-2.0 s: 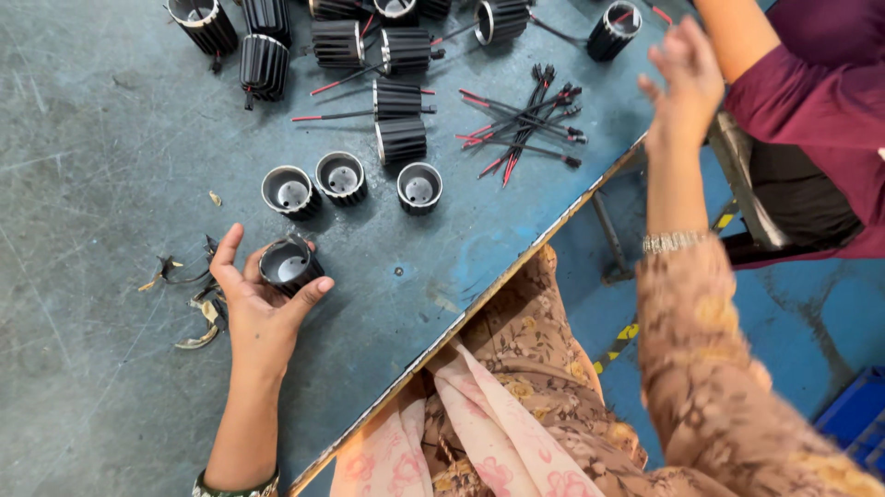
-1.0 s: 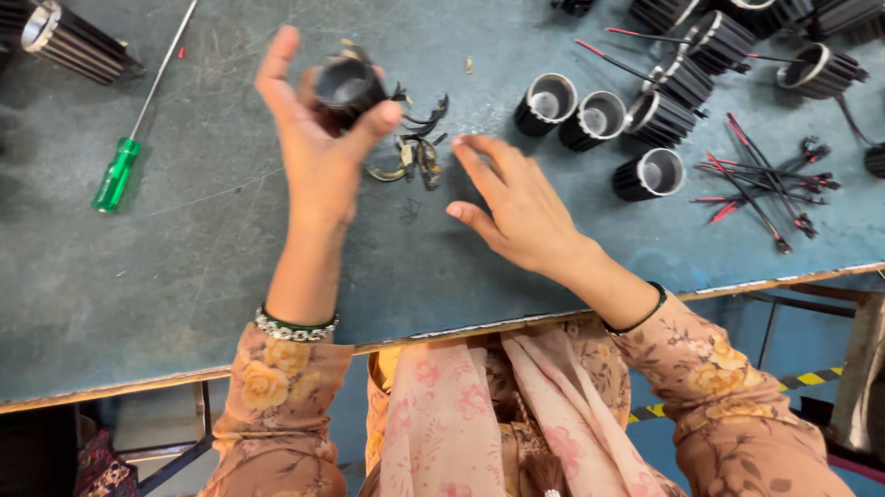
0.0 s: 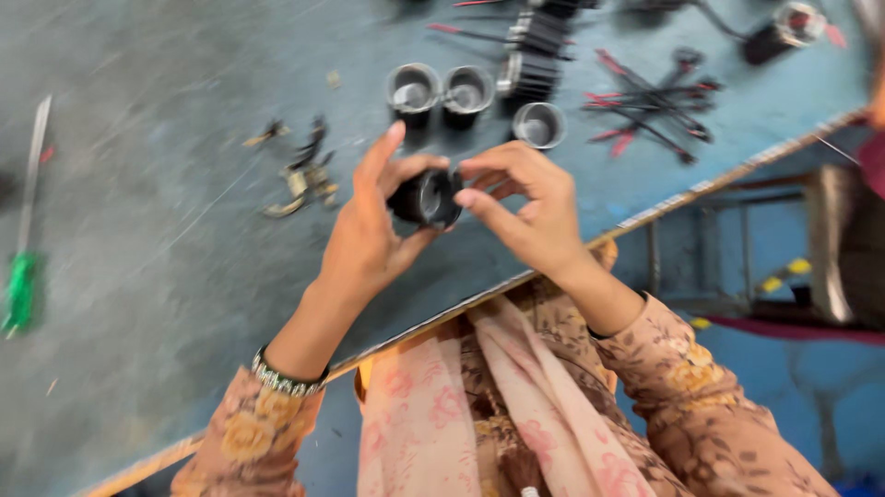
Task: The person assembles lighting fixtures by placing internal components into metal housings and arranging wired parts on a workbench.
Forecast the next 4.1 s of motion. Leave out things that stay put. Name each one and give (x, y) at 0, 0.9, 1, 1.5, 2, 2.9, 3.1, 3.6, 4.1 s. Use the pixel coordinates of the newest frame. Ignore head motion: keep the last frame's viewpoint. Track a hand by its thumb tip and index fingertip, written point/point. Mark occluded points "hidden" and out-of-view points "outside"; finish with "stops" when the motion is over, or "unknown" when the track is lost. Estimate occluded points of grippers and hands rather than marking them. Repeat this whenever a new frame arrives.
black ribbed metal housing: (426, 197) (440, 192) (424, 189) (147, 152) (333, 185) (401, 208) (404, 212) (396, 203) (396, 207)
left hand: (445, 226)/(392, 129) (437, 216)/(447, 146) (437, 208)/(404, 124) (248, 157)/(27, 131) (373, 200)/(260, 129) (439, 241)/(362, 139) (437, 243)/(363, 140) (432, 240)/(352, 131) (431, 242)/(355, 137)
right hand: (466, 195)/(470, 170) (526, 174)/(518, 172) (517, 183)/(511, 178) (389, 201)/(377, 188) (397, 171)/(392, 160) (441, 230)/(452, 209) (443, 233)/(456, 218) (440, 229)/(445, 201) (441, 228)/(450, 215)

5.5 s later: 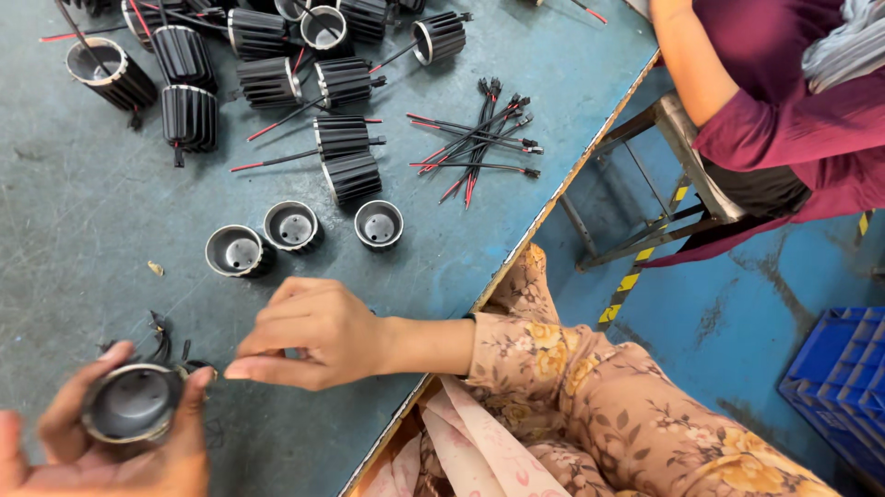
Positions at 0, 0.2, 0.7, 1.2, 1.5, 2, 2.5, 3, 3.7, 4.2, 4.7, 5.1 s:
black ribbed metal housing: (134, 406) (233, 378) (269, 361) (268, 358) (255, 358) (258, 361) (274, 361) (263, 363) (242, 358) (233, 359) stops
thin black tape strip: hidden hidden hidden hidden hidden hidden hidden hidden (299, 349) (270, 338) (261, 347) (268, 368)
left hand: (207, 381)/(57, 413) (278, 370)/(149, 376) (292, 375)/(222, 327) (283, 374)/(223, 321) (285, 367)/(187, 330) (291, 370)/(195, 328) (297, 383)/(224, 322) (287, 377)/(206, 325) (304, 365)/(165, 322) (289, 354)/(157, 320) (289, 350)/(156, 320) (272, 350)/(157, 324)
right hand: (243, 379)/(247, 363) (286, 355)/(281, 339) (314, 374)/(302, 344) (309, 368)/(301, 339) (303, 367)/(287, 340) (304, 368)/(288, 350) (317, 358)/(311, 350) (315, 352)/(309, 348) (317, 342)/(312, 338) (308, 347)/(307, 334) (272, 353)/(264, 349) (285, 370)/(278, 362)

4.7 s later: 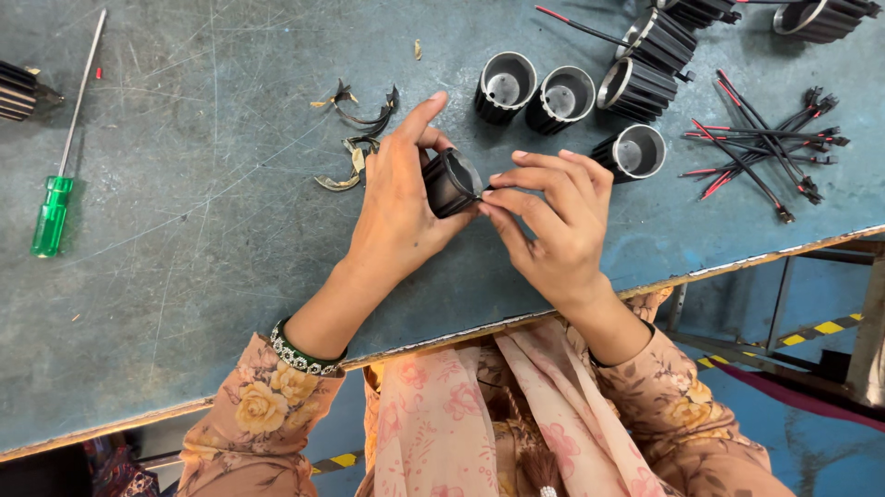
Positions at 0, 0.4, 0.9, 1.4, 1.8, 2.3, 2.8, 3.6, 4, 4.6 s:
black ribbed metal housing: (451, 184) (446, 180) (229, 112) (260, 113) (285, 120) (423, 174) (444, 180) (455, 194) (455, 198) (455, 201)
thin black tape strip: (485, 193) (472, 215) (460, 181) hidden hidden hidden hidden hidden hidden hidden
left hand: (479, 211)/(438, 101) (468, 200)/(436, 105) (331, 128)/(177, 67) (341, 121)/(290, 99) (337, 131)/(305, 97) (451, 224)/(424, 109) (459, 233)/(449, 113) (454, 233)/(456, 112) (454, 239)/(457, 115) (452, 240)/(457, 119)
right hand: (484, 205)/(492, 197) (480, 227)/(488, 217) (464, 195)/(469, 183) (389, 145)/(394, 117) (408, 144)/(415, 127) (476, 155)/(473, 141) (469, 204)/(489, 173) (486, 215)/(501, 195) (493, 215)/(501, 204) (500, 215)/(501, 204)

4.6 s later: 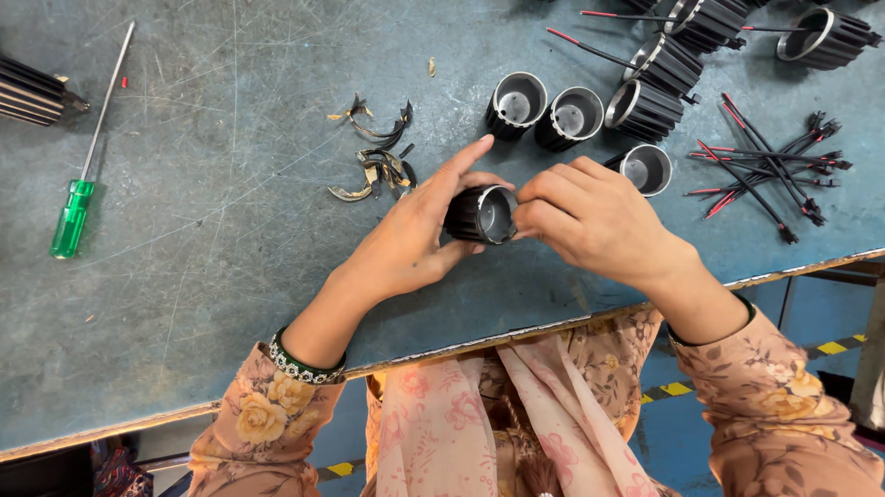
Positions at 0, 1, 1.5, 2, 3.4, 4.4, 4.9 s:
black ribbed metal housing: (483, 215) (481, 203) (481, 208) (473, 199) (275, 94) (282, 100) (363, 128)
left hand: (476, 253)/(489, 136) (488, 256)/(481, 133) (483, 258)/(482, 133) (480, 252)/(475, 128) (353, 131)/(232, 31) (347, 129)/(226, 52) (403, 155)/(305, 51)
right hand: (525, 229)/(527, 219) (521, 222)/(526, 198) (522, 230)/(525, 219) (530, 235)/(534, 229) (477, 207)/(478, 200) (414, 156)/(417, 154) (428, 183)/(433, 162)

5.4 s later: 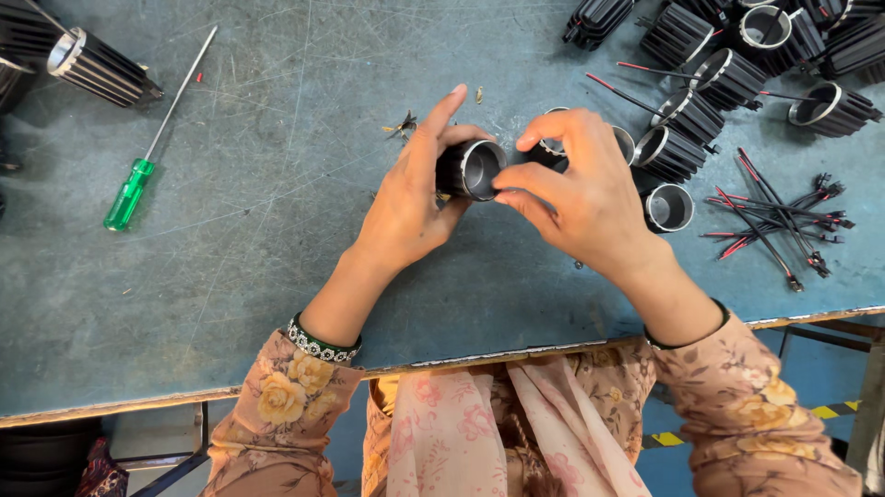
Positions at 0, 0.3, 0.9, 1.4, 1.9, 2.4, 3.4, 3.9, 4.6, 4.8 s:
black ribbed metal housing: (470, 170) (479, 179) (487, 187) (488, 185) (486, 182) (466, 176) (485, 190) stops
left hand: (474, 197)/(458, 90) (465, 199)/(471, 99) (472, 205)/(478, 104) (464, 203)/(481, 107) (458, 191)/(479, 102) (432, 184)/(457, 94) (463, 192)/(482, 105) (460, 183)/(478, 104) (459, 181)/(483, 106) (462, 187)/(486, 110)
right hand: (502, 202)/(508, 181) (507, 210)/(508, 196) (512, 219)/(512, 204) (507, 224)/(512, 203) (499, 215)/(509, 198) (522, 206)/(544, 198) (499, 211)/(511, 203) (498, 216)/(511, 201) (490, 206)/(501, 197) (490, 205)/(500, 204)

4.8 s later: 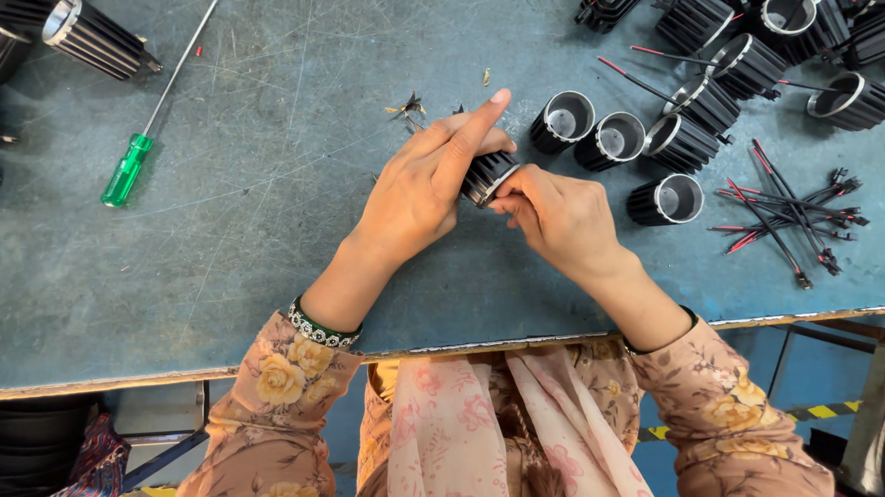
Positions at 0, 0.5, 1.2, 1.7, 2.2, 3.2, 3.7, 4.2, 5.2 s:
black ribbed metal housing: (489, 178) (491, 180) (485, 171) (461, 151) (483, 172) (472, 158) (468, 152) (475, 159) (472, 148)
left hand: (468, 175)/(498, 95) (469, 173)/(494, 92) (463, 167)/(486, 84) (442, 163)/(450, 62) (461, 166)/(481, 86) (450, 174)/(453, 65) (463, 179)/(449, 60) (484, 200)/(451, 72) (474, 183)/(440, 59)
right hand: (496, 195)/(507, 194) (495, 204)/(513, 192) (490, 199)/(511, 186) (502, 214)/(517, 206) (500, 197)/(517, 187) (496, 195)/(512, 174) (504, 186)/(512, 173) (511, 181)/(518, 176) (504, 202)/(514, 196)

